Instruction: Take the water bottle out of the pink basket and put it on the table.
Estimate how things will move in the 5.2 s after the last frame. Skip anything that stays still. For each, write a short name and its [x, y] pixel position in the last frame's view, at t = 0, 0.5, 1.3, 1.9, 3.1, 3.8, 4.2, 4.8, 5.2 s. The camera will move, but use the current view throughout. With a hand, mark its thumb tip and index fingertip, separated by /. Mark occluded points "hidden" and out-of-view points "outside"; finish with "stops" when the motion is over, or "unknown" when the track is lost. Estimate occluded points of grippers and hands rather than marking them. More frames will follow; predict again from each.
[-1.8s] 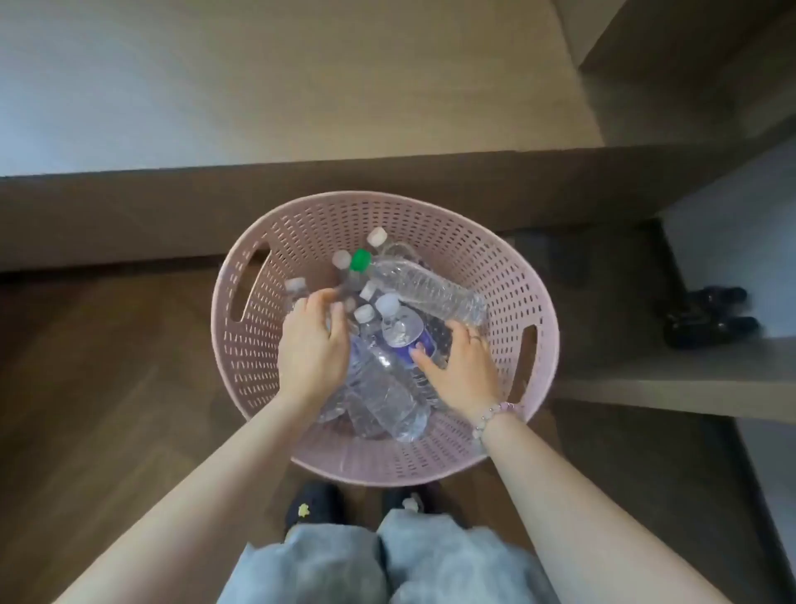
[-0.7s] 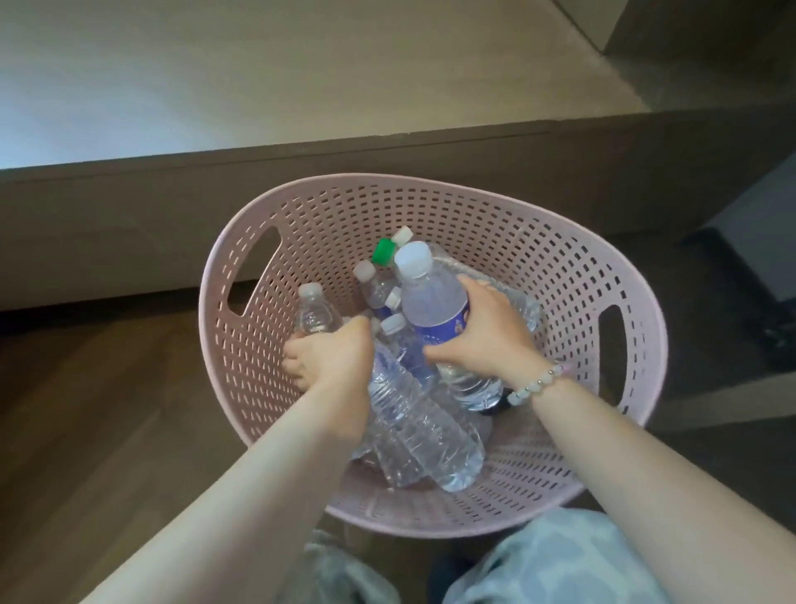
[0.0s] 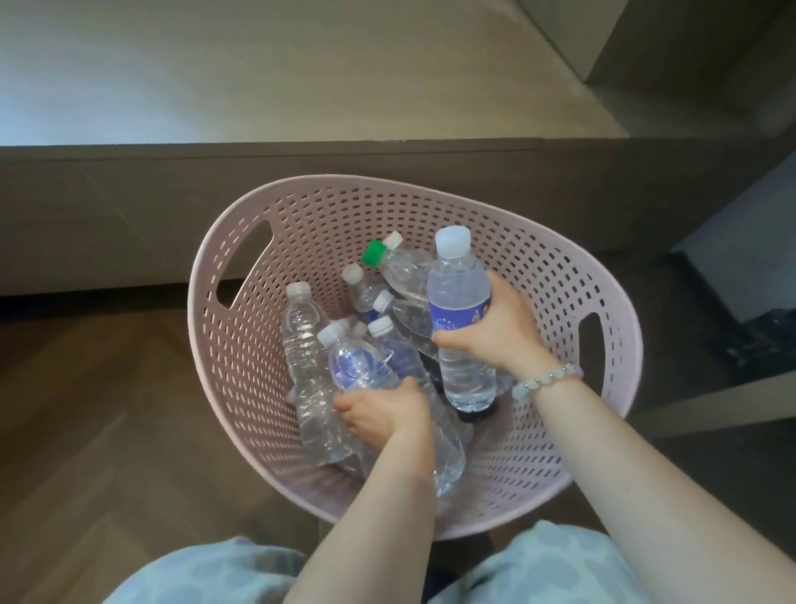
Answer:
blue-label water bottle: [461, 321] [474, 287] hidden hidden hidden hidden hidden hidden hidden
clear ribbed water bottle: [386, 399] [379, 302] hidden hidden hidden hidden hidden hidden hidden
left hand: [407, 377]/[346, 402] [420, 313]/[349, 289] unknown
right hand: [430, 337]/[453, 289] [435, 297]/[458, 253] unknown

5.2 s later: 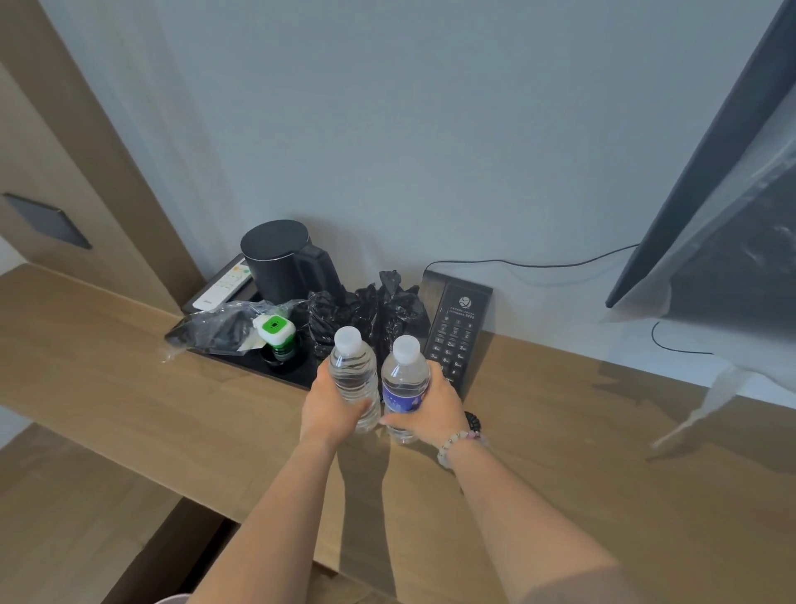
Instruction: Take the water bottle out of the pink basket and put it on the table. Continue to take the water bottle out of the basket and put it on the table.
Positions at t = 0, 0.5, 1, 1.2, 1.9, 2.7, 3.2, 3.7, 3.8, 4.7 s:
left hand: [369, 401]/[334, 360] [281, 391]/[259, 353] outside outside outside outside outside outside outside outside
right hand: [378, 422]/[413, 369] [403, 268]/[399, 242] [6, 549]/outside outside outside outside outside outside outside outside

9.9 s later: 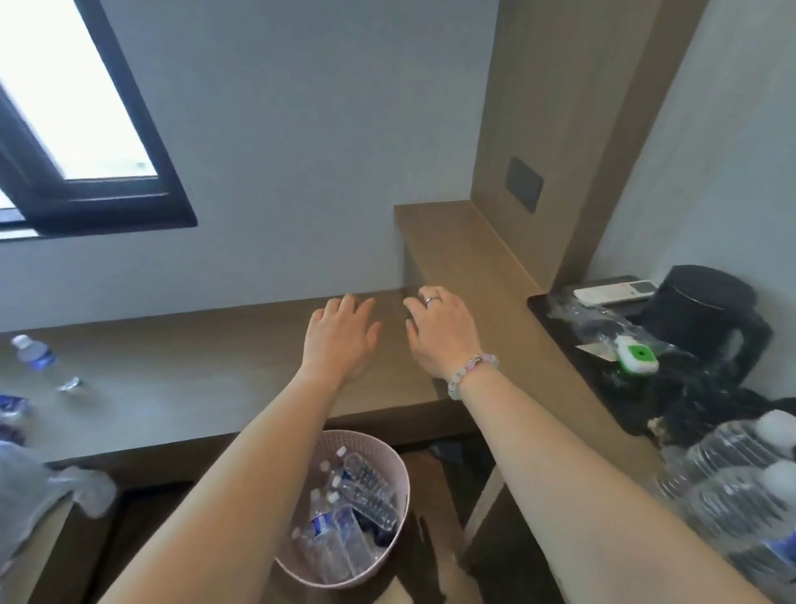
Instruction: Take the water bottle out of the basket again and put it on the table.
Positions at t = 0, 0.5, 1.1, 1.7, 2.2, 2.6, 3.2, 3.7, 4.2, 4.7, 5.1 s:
clear white-capped water bottle: [351, 536] [351, 536] [351, 536] [351, 536] [346, 531] [347, 530] [366, 506] [369, 505] [370, 504] [349, 462] [336, 393]
blue-label water bottle: [326, 536] [326, 536] [326, 536] [326, 536] [326, 536] [326, 536] [327, 537] [332, 546] [329, 530] [303, 468] [280, 402]
left hand: [377, 319]/[369, 293] [275, 329]/[274, 314] [287, 424]/[283, 420] [292, 507]/[288, 505] [294, 512]/[293, 511] [299, 516]/[299, 517] [332, 524]/[307, 536] [346, 524]/[316, 548] [341, 520]/[313, 520] [317, 467]/[292, 445] [296, 397]/[272, 374]
right hand: [409, 314]/[408, 295] [304, 331]/[305, 320] [338, 425]/[339, 419] [338, 526]/[355, 511] [323, 541]/[355, 523] [329, 537]/[353, 520] [343, 511]/[361, 500] [348, 513]/[364, 497] [348, 511]/[364, 497] [326, 461]/[345, 448] [308, 388]/[331, 377]

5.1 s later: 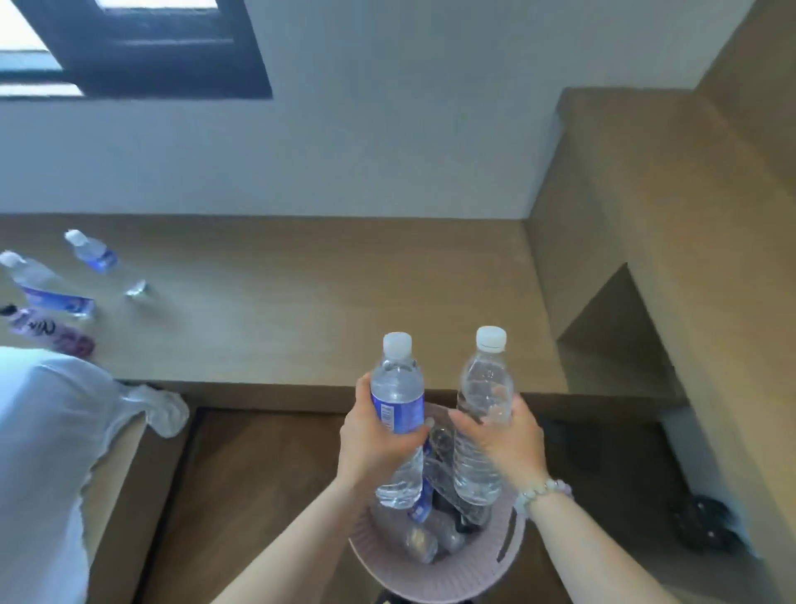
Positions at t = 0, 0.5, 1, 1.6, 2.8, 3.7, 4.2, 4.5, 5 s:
clear white-capped water bottle: [483, 417] [735, 389] hidden hidden hidden hidden hidden hidden hidden
blue-label water bottle: [398, 421] [549, 335] hidden hidden hidden hidden hidden hidden hidden
left hand: [429, 428]/[389, 375] [592, 352]/[526, 247] outside unknown
right hand: [447, 414]/[476, 389] [612, 344]/[664, 317] outside unknown

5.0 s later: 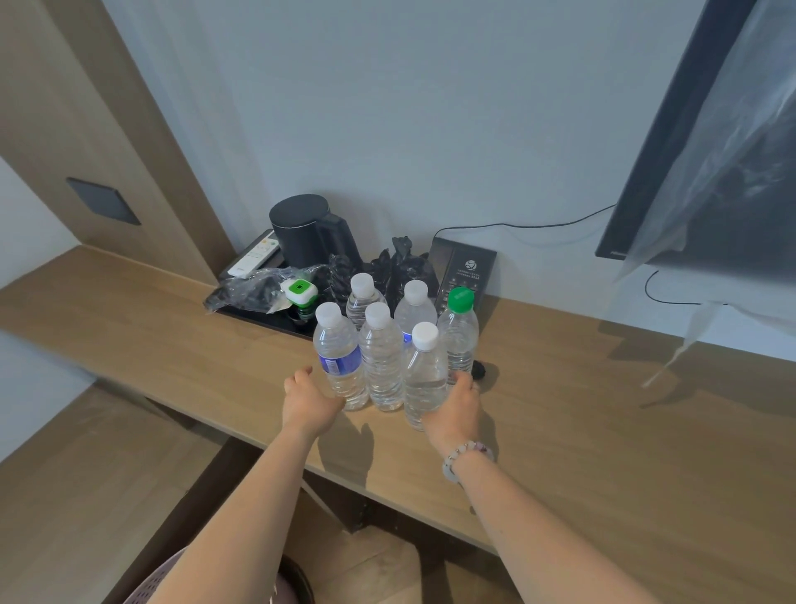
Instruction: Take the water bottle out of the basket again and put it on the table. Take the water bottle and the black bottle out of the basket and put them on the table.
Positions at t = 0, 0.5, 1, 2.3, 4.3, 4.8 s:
left hand: [345, 397]/[306, 366] [317, 414]/[282, 378] [151, 387]/[129, 361] outside [203, 590]/outside [209, 562]/[202, 583]
right hand: [417, 408]/[447, 380] [384, 397]/[383, 374] [205, 365]/[203, 346] outside/[66, 595] unknown

